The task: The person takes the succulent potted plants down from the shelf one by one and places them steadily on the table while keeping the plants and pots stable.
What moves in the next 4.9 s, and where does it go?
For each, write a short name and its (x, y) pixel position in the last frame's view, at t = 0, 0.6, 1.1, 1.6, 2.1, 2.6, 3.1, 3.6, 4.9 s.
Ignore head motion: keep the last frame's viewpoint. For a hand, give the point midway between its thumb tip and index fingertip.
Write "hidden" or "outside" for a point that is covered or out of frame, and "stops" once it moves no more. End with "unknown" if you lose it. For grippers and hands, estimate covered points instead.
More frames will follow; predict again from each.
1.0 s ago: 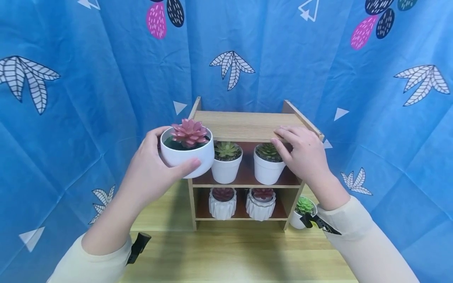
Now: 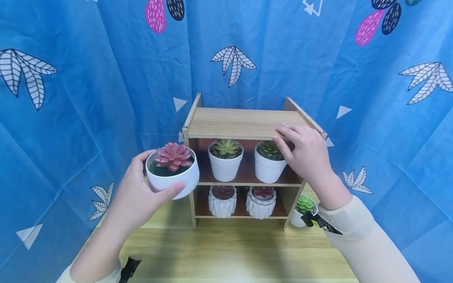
red succulent in round white pot: (173, 171) (169, 181) (167, 189) (167, 194) (164, 196) (169, 200) (173, 204) (174, 207) (177, 209)
left hand: (164, 166) (159, 178) (160, 186) (161, 191) (157, 194) (162, 198) (167, 202) (169, 205) (171, 208)

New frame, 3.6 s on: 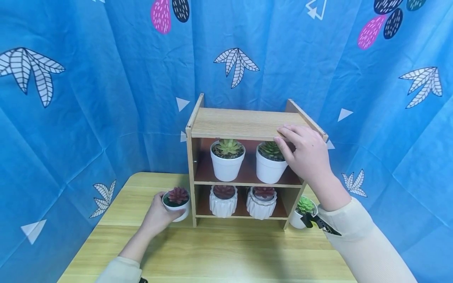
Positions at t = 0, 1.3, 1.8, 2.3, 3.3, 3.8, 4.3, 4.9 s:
left hand: (171, 202) (173, 205) (171, 206) (171, 206) (170, 206) (169, 202) (170, 196) (176, 189)

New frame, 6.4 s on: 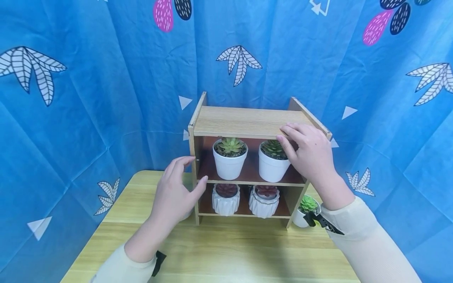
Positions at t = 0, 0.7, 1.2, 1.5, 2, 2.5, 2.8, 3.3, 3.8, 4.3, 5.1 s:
left hand: (197, 168) (212, 149) (219, 137) (224, 131) (231, 129) stops
right hand: (277, 132) (278, 133) (278, 133) (278, 133) (277, 133) (277, 133) (277, 133) (278, 133) (280, 134) (283, 142) (289, 157)

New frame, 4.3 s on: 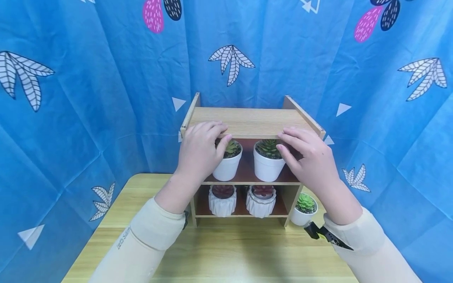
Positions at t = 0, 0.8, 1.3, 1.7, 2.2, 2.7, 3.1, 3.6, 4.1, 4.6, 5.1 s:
dark green succulent in tapered white pot: (269, 160) (269, 160) (269, 160) (269, 160) (269, 160) (271, 160) (270, 159) (271, 159) (275, 163) (280, 168) (289, 172)
right hand: (277, 141) (284, 157) (282, 159) (280, 157) (278, 155) (274, 154) (273, 154) (273, 154) (277, 158) (282, 163) (291, 169)

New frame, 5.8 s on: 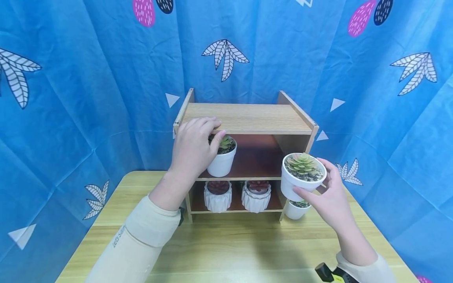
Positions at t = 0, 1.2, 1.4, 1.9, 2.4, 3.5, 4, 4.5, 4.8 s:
dark green succulent in tapered white pot: (302, 176) (333, 185) (334, 186) (333, 188) (332, 191) (327, 198) (326, 201) (325, 204) (324, 205)
right hand: (303, 173) (337, 183) (338, 184) (337, 186) (335, 189) (331, 197) (327, 200) (326, 202) (325, 203)

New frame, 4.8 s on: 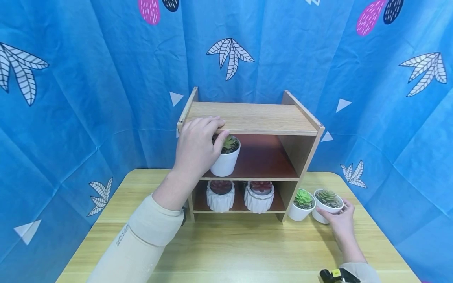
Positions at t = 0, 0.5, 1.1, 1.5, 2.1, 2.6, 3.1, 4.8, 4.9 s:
right hand: (328, 204) (328, 206) (329, 207) (333, 207) (337, 205) (336, 205) (338, 202) (317, 187) (315, 185)

